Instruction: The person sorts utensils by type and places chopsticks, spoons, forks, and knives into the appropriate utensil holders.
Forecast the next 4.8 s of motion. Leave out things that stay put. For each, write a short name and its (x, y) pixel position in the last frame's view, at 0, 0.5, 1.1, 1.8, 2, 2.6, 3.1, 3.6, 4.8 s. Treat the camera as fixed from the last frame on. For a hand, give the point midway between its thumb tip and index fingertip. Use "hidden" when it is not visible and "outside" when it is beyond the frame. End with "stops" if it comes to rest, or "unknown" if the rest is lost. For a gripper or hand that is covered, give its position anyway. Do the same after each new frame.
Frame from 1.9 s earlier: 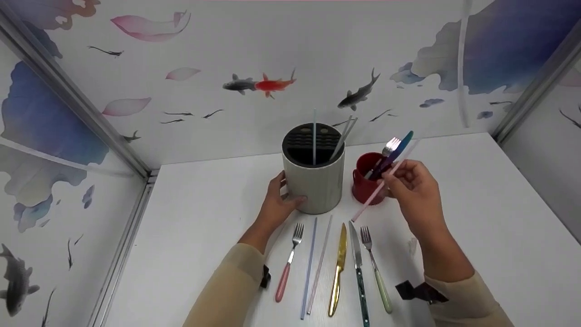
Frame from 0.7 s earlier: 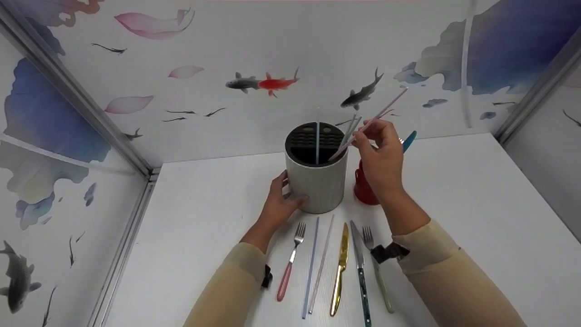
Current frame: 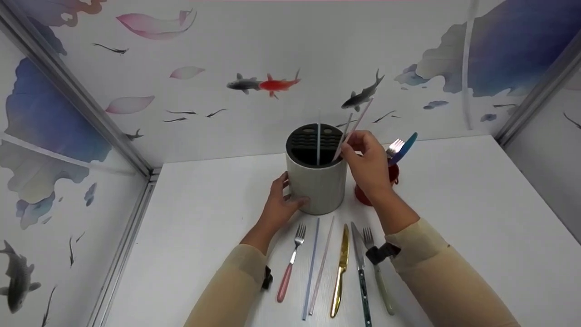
right hand: (347, 143) (348, 144) (353, 147) (368, 153) (378, 159) (391, 192) (392, 213) (384, 241) (380, 275)

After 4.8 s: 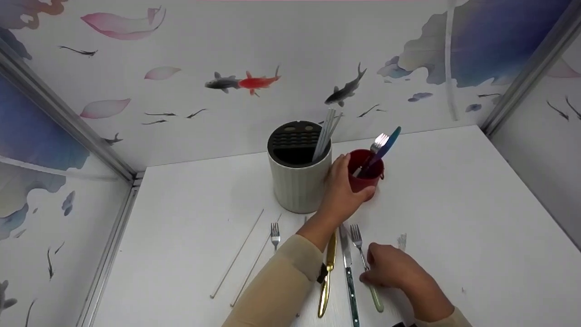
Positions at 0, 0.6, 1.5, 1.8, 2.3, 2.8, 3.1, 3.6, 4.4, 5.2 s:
fork with light green handle: (366, 266) (370, 266) (372, 264) (381, 254) (404, 228) (422, 180) (424, 155) (406, 148) (395, 157) (382, 161)
right hand: (367, 272) (370, 273) (374, 271) (383, 258) (405, 230) (415, 186) (413, 162) (399, 155) (391, 163) (390, 166)

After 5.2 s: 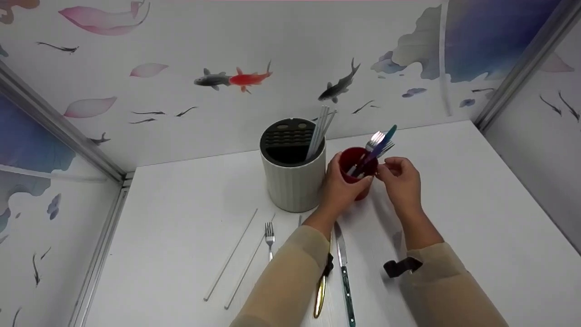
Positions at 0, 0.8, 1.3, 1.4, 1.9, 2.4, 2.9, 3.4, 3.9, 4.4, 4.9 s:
right hand: (385, 164) (381, 175) (368, 180) (367, 180) (360, 178) stops

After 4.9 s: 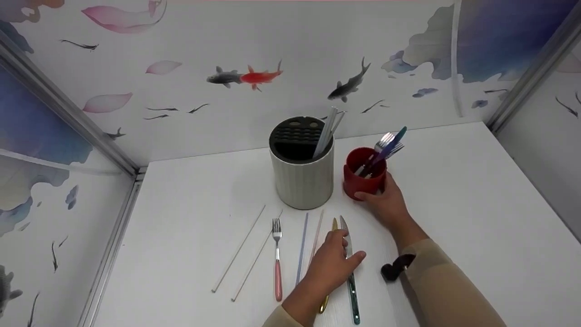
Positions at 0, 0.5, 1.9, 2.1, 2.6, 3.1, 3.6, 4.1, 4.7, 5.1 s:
steel knife with dark green handle: (350, 270) (350, 270) (352, 267) (354, 268) (355, 269) (353, 269) (352, 267) (354, 243) (359, 205) (363, 177)
left hand: (360, 242) (362, 262) (358, 282) (357, 281) (355, 283) (353, 284) (354, 280) (359, 254) (367, 217) (370, 182)

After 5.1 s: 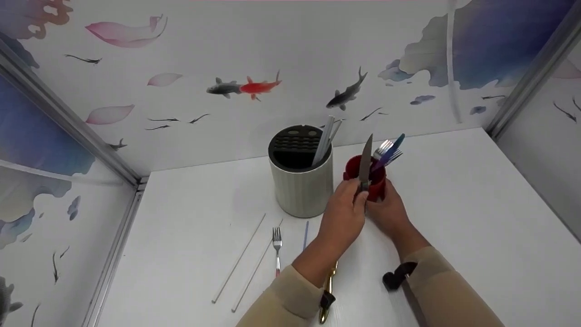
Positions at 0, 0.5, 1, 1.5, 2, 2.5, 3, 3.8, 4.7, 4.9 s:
steel knife with dark green handle: (362, 184) (366, 159) (373, 163) (379, 166) (381, 167) (382, 163) stops
left hand: (369, 189) (373, 163) (377, 168) (380, 175) (380, 177) (379, 177) (379, 178) (370, 191) (348, 231) (345, 237)

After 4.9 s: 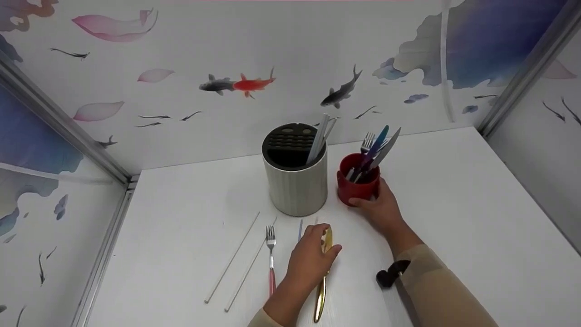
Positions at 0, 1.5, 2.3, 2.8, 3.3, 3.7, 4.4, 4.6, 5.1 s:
gold knife: (323, 282) (325, 272) (328, 272) (328, 274) (327, 275) (327, 275) (333, 263) (336, 255) (343, 231)
left hand: (339, 235) (331, 278) (329, 280) (330, 281) (329, 281) (328, 279) (333, 269) (335, 262) (342, 240)

